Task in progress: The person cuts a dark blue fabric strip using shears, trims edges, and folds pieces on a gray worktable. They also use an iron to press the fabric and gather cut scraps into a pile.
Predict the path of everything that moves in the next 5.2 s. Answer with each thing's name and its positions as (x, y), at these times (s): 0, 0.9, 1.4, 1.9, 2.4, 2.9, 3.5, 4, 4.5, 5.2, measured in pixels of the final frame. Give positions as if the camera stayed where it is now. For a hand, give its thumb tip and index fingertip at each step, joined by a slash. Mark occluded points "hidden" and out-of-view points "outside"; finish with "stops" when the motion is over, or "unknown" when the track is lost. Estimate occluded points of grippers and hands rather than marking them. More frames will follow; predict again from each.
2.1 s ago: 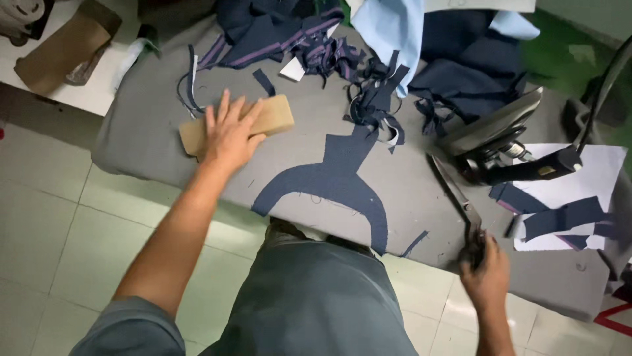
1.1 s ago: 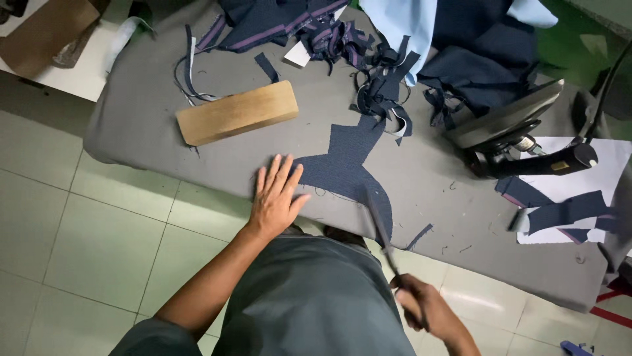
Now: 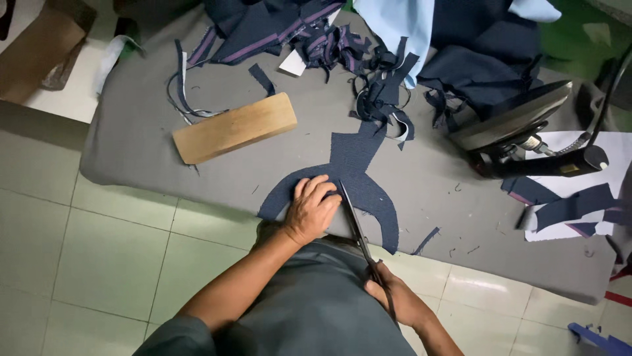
large tailor's shears: (363, 245) (367, 262) (385, 259) (379, 250) (375, 225) (366, 201) (393, 185) (419, 176) (413, 182) (413, 182)
curved navy fabric piece: (353, 180) (358, 189) (365, 186) (362, 183) (357, 179) (353, 173) (368, 187) stops
tapered navy fabric offcut: hidden (267, 122) (245, 129) stops
short navy fabric strip: hidden hidden hidden hidden hidden hidden (330, 182) (316, 190) (404, 224) (572, 205)
left hand: (336, 200)/(338, 199) (251, 92)/(256, 98) (356, 212)/(357, 203) (350, 202)/(357, 204) (352, 201)/(356, 205) (345, 205)/(346, 208) (318, 216)/(319, 217) (324, 188)/(326, 185) (427, 227)/(430, 223) (272, 174)/(250, 159)
right hand: (365, 281)/(369, 280) (375, 295)/(383, 305) (386, 292)/(384, 302) (380, 285)/(394, 294) (380, 258)/(390, 269) (376, 231)/(380, 240) (403, 223)/(414, 199) (424, 215)/(440, 192) (407, 239)/(417, 216) (442, 199)/(454, 185)

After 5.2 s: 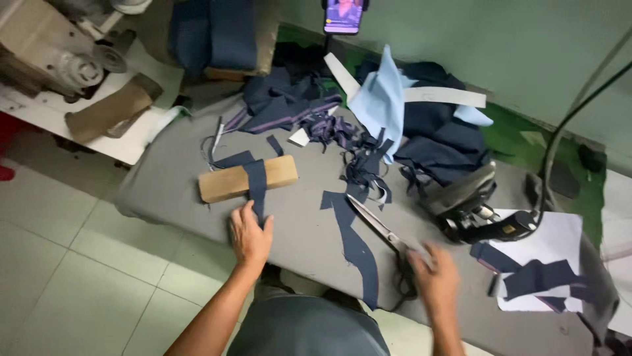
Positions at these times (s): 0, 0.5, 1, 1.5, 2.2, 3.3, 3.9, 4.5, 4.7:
large tailor's shears: (391, 238) (420, 249) (405, 233) stops
wooden clapper block: (248, 179) (248, 179) (248, 179) (227, 173) (205, 161) stops
curved navy fabric piece: (354, 241) (354, 241) (350, 197) hidden hidden hidden hidden hidden hidden
tapered navy fabric offcut: (257, 181) (292, 182) (321, 196) hidden hidden hidden hidden hidden hidden
long navy strip with purple edge: hidden hidden hidden hidden (270, 99) (330, 206) (342, 233) (343, 241) (328, 234)
long navy strip with purple edge: hidden hidden hidden hidden hidden (287, 107) (286, 104) (300, 167) (307, 180)
tangled bunch of navy scraps: (366, 168) (366, 168) (363, 165) (339, 178) (384, 128) stops
left hand: (271, 218)/(255, 203) (324, 223)/(315, 226) (318, 178)/(313, 179) (255, 178)/(250, 160) (281, 127)/(279, 124) (329, 222)/(332, 201) (282, 131)/(284, 121) (330, 230)/(331, 225) (346, 248)/(351, 245)
right hand: (417, 256)/(427, 244) (404, 250)/(414, 239) (364, 199)/(375, 178) (347, 200)/(341, 189) (352, 242)/(366, 224) (368, 263)/(372, 262) (383, 271)/(387, 269) (375, 268)/(376, 264) (372, 264)/(368, 266)

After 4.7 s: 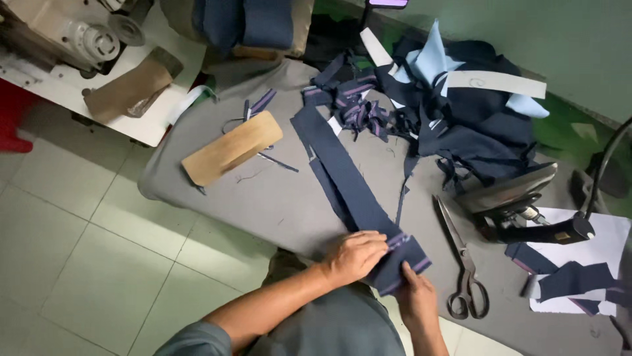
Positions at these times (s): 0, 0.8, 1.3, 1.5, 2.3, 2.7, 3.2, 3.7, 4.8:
long navy strip with purple edge: (357, 229) (383, 256) (354, 239) (314, 227) (300, 226) stops
long navy strip with purple edge: (346, 178) (382, 254) (353, 236) (314, 224) (303, 223) stops
left hand: (383, 250)/(388, 247) (393, 284)/(392, 264) (271, 212)/(263, 213) (257, 208)/(241, 201) (229, 207)/(224, 200) (237, 207)/(232, 196) (231, 205)/(227, 194) (229, 203)/(223, 191) (323, 219)/(324, 213)
right hand: (405, 264)/(400, 265) (429, 284)/(444, 292) (448, 255)/(447, 247) (387, 233)/(390, 231) (373, 256)/(378, 261) (386, 223)/(392, 220) (366, 270)/(367, 265) (377, 238)/(383, 237) (382, 241)/(384, 246)

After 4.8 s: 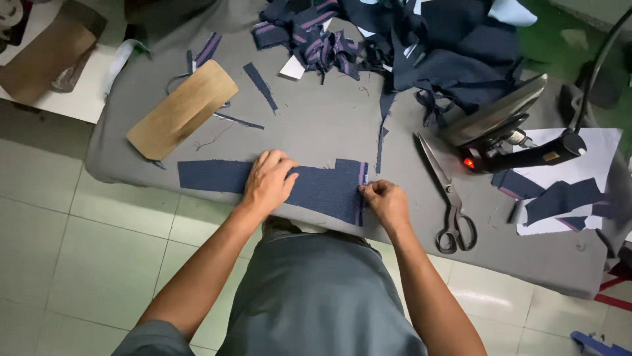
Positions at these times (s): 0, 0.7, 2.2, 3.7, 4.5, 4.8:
large tailor's shears: (449, 191) (449, 191) (343, 300) (345, 238) (329, 297) (327, 274)
left hand: (295, 175)/(295, 168) (320, 195)/(327, 188) (344, 227)/(349, 216) (343, 221)/(344, 221) (322, 218)/(325, 204) (324, 213)/(329, 209)
right hand: (362, 190)/(364, 194) (372, 192)/(380, 196) (347, 306)/(338, 304) (353, 249)/(343, 260) (340, 316)/(329, 323) (328, 287)/(330, 301)

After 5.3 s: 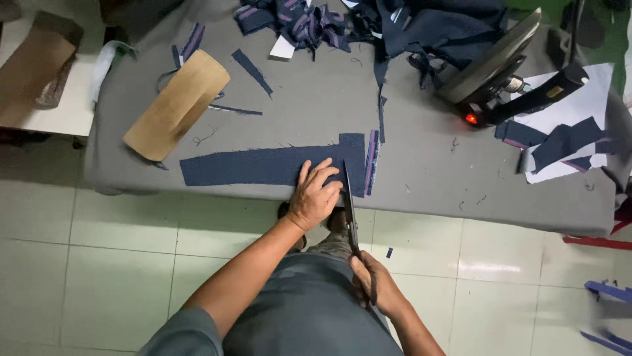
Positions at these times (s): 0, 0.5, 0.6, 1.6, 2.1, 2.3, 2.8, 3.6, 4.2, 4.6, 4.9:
large tailor's shears: (353, 230) (352, 215) (352, 211) (430, 178) (424, 141) stops
long navy strip with purple edge: (273, 167) (271, 169) (272, 168) (244, 150) stops
long navy strip with purple edge: (273, 165) (271, 166) (272, 166) (248, 142) stops
small navy fabric rectangle: hidden hidden hidden (354, 165) (345, 163) (322, 153) (351, 152) (345, 163) stops
purple striped selvage trimming: (372, 162) (372, 162) (372, 162) (372, 162) (372, 162) (357, 164) (351, 78) stops
left hand: (335, 189)/(340, 187) (336, 187)/(339, 187) (337, 187)/(340, 187) (346, 149)/(343, 130) (341, 152)/(341, 138) (323, 155)/(323, 130) (334, 151)/(327, 133) (333, 168)/(325, 168) (321, 170)/(308, 163) (317, 168)/(305, 159) (315, 167)/(304, 160)
right hand: (351, 257)/(351, 270) (348, 240)/(356, 255) (353, 238)/(350, 252) (408, 215)/(429, 216) (389, 173)/(402, 165) (352, 157)/(365, 152) (360, 163)/(363, 157) (362, 164)/(368, 162) (355, 169)/(363, 163) stops

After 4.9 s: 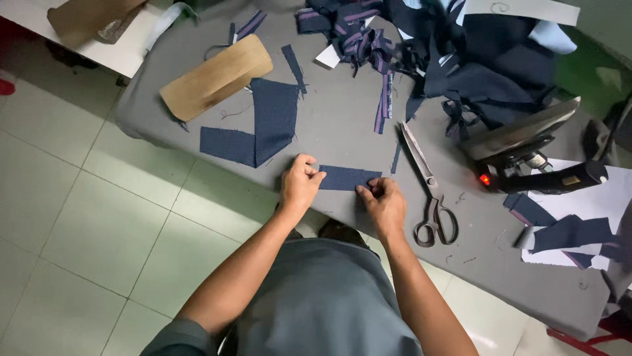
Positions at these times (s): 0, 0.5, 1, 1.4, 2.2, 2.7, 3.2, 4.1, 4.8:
large tailor's shears: (432, 184) (432, 184) (432, 184) (428, 180) (440, 189) (443, 190) (442, 187) (444, 193) (447, 189)
tangled bunch of navy scraps: (439, 57) (439, 57) (439, 57) (439, 57) (434, 49) (390, 79) (379, 92) stops
large crumpled navy cloth: (504, 61) (504, 61) (504, 61) (504, 61) (504, 61) (504, 61) (503, 69) (510, 36) (510, 36)
light blue fabric piece: outside outside outside outside outside outside outside outside (439, 10)
left hand: (322, 174)/(314, 164) (328, 183)/(328, 174) (339, 194)/(337, 183) (342, 185)/(334, 181) (421, 106)/(438, 82) (373, 104)/(374, 97) (466, 78)/(457, 78) (494, 39)/(489, 27) (357, 72)/(357, 79)
right hand: (358, 189)/(370, 187) (361, 193)/(371, 189) (377, 204)/(381, 203) (417, 181)/(437, 169) (430, 190)/(447, 180) (433, 189)/(448, 180) (433, 185)/(448, 178) (496, 188)/(522, 191) (441, 193)/(457, 186)

